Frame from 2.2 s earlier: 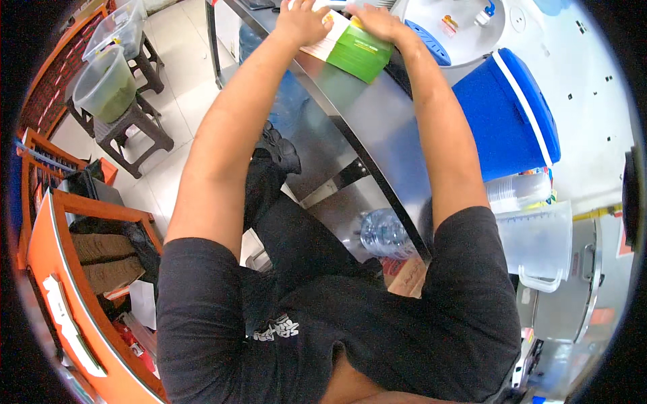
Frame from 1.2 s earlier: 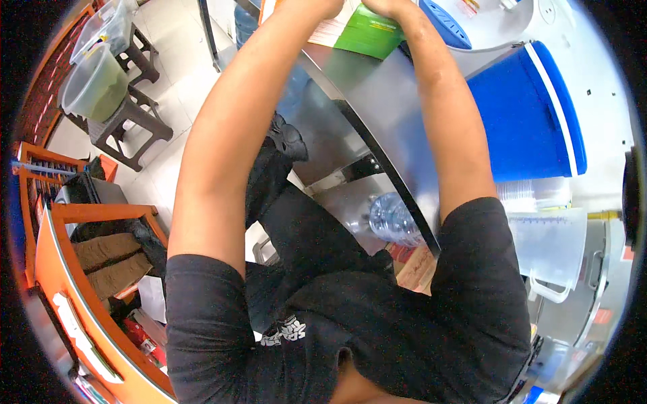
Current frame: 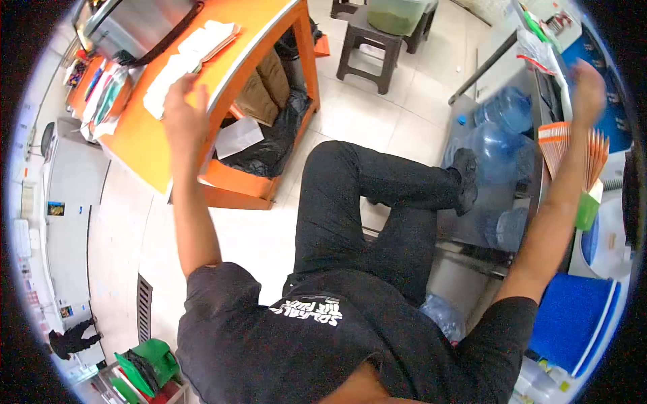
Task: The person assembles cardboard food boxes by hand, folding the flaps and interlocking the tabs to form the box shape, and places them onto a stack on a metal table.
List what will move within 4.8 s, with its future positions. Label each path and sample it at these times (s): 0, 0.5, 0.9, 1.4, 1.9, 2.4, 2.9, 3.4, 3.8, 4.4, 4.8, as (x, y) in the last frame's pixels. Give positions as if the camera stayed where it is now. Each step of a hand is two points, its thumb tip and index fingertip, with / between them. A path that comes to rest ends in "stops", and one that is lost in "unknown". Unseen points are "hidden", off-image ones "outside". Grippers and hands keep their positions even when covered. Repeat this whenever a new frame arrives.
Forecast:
green, white and orange cardboard food box: (190, 63) (196, 56) (187, 47) (195, 51) (193, 51) (196, 5) (408, 149) (421, 161) (420, 172) (412, 187) (440, 127)
left hand: (214, 77)/(203, 69) (169, 85)/(171, 87) (159, 67)/(156, 69) (172, 75)/(169, 82) (175, 77)/(171, 69) (167, 40)/(155, 16) (384, 139)/(386, 107) (407, 119)/(399, 120) (408, 148)/(403, 144) (426, 184)/(422, 167) (440, 140)/(430, 120)
right hand: (580, 78)/(578, 70) (376, 158)/(386, 154) (380, 160)/(388, 155) (384, 160)/(393, 156) (383, 159)/(392, 156) (392, 150)/(400, 142) (410, 148)/(415, 134) (431, 157)/(438, 152) (423, 168)/(430, 164) (429, 173)/(437, 168) (432, 167)/(457, 160)

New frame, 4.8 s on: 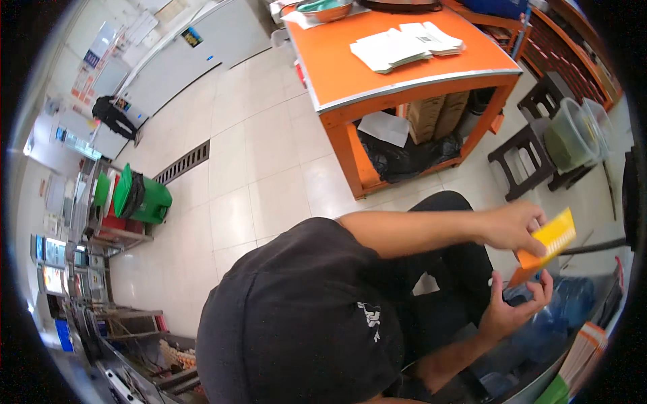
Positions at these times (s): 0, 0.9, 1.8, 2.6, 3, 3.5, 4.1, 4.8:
green, white and orange cardboard food box: (544, 246) (519, 236) (521, 240) (527, 239) (525, 238) (520, 236) (529, 220) (530, 217)
left hand: (538, 254)/(540, 237) (540, 279)/(541, 275) (545, 291)/(550, 282) (532, 246)/(537, 238) (526, 234)/(530, 227) (541, 258)/(545, 250) (554, 255)/(562, 246) (541, 254)/(542, 250)
right hand: (514, 272)/(534, 280) (552, 284)/(556, 272) (559, 291)/(568, 278) (540, 255)/(543, 248) (538, 246)/(538, 243) (539, 264)/(544, 256) (543, 264)/(546, 267) (551, 269)/(552, 265)

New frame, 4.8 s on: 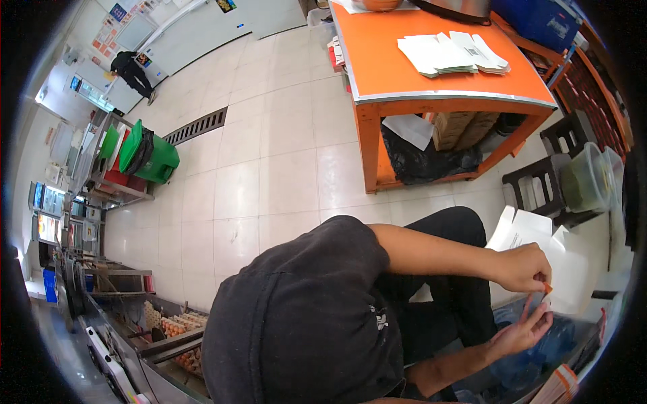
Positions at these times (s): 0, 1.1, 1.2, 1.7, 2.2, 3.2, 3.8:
green, white and orange cardboard food box: (538, 252) (534, 274) (540, 277) (488, 280) (520, 261) (519, 272) (527, 285)
left hand: (541, 291)/(542, 287) (543, 306)/(548, 297) (545, 301)/(547, 292) (529, 248)/(532, 279) (521, 293)/(523, 284) (522, 277)/(533, 262) (528, 293)/(536, 288)
right hand: (545, 306)/(546, 302) (541, 312)/(553, 300) (532, 312)/(547, 295) (507, 298)/(533, 295) (505, 292)/(526, 307) (528, 319)/(530, 316) (527, 320)/(530, 322)

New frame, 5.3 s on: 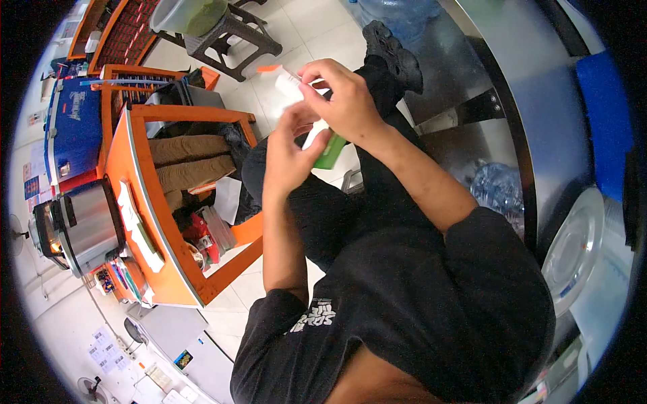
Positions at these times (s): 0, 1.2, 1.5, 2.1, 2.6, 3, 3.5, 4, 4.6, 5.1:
green, white and orange cardboard food box: (308, 121) (296, 128) (287, 134) (252, 151) (356, 144) (346, 218) (298, 216) (248, 185) (267, 103) (276, 103)
left hand: (324, 128)/(315, 105) (280, 103)/(283, 99) (278, 103)/(276, 97) (262, 104)/(264, 83) (354, 277)/(343, 228) (318, 225)/(303, 228) (201, 217)/(213, 215) (195, 216)/(196, 217) (237, 137)/(234, 135) (262, 117)/(270, 113)
right hand: (303, 88)/(306, 75) (294, 93)/(294, 85) (288, 100)/(287, 89) (275, 113)/(270, 96) (320, 74)/(313, 73) (308, 164)/(292, 136) (286, 235)/(278, 219) (263, 231)/(268, 241) (261, 138)/(258, 139) (277, 117)/(280, 110)

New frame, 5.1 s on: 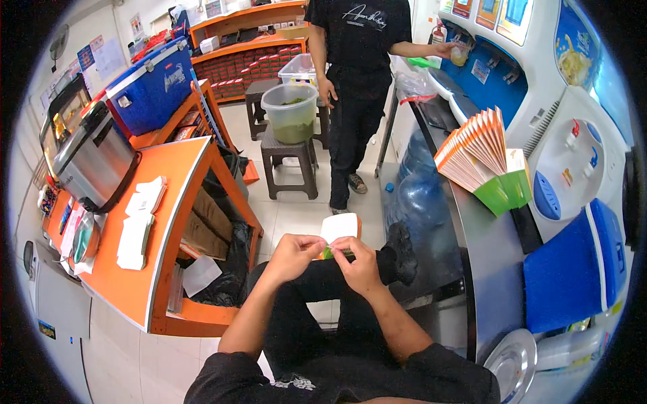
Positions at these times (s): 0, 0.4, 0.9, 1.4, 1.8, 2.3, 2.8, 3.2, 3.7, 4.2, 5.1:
green, white and orange cardboard food box: (336, 240) (334, 246) (332, 271) (333, 236) (330, 278) (337, 287) (346, 296) (336, 262) (365, 199) (439, 146) (502, 149)
left hand: (321, 243)/(323, 243) (320, 248)/(322, 246) (321, 255)/(322, 252) (325, 241)/(320, 227) (303, 240)/(315, 246) (314, 223)/(330, 234) (334, 221)/(341, 236) (309, 187)/(331, 182) (279, 93)/(337, 85) (399, 47)/(412, 62) (483, 115)/(479, 96)
right hand: (333, 249)/(338, 246) (332, 251)/(336, 246) (329, 262)/(332, 254) (331, 247)/(327, 241) (350, 234)/(346, 227) (351, 239)/(347, 248) (368, 234)/(370, 253) (416, 217)/(374, 201) (414, 217)/(380, 180) (440, 201)/(480, 139) (506, 163)/(513, 147)

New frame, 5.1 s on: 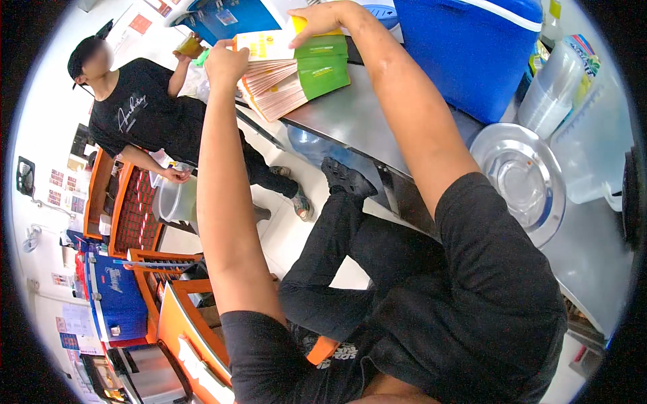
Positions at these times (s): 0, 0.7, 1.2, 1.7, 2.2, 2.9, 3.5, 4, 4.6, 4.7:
stack of nested green, white and orange food boxes: (295, 81) (298, 85) (291, 87) (296, 86) (314, 74) (283, 87) (273, 94) (300, 72) (236, 145) (236, 145)
green, white and orange cardboard food box: (287, 42) (286, 62) (280, 68) (287, 64) (305, 54) hidden hidden hidden hidden hidden
left hand: (245, 47)/(229, 40) (252, 69)/(240, 67) (273, 84)/(268, 75) (280, 68)/(279, 64) (298, 65)/(300, 58) (276, 58)/(268, 54) (295, 257)/(287, 260) (212, 373)/(212, 382) (208, 372)/(216, 370) (213, 376)/(220, 374)
right hand: (297, 49)/(294, 29) (276, 52)/(282, 41) (274, 59)/(281, 46) (283, 57)/(289, 45) (283, 40)/(295, 40) (282, 52)/(292, 43) (282, 72)/(287, 60) (302, 27)/(313, 22) (242, 15)/(259, 3) (173, 66)/(169, 62)

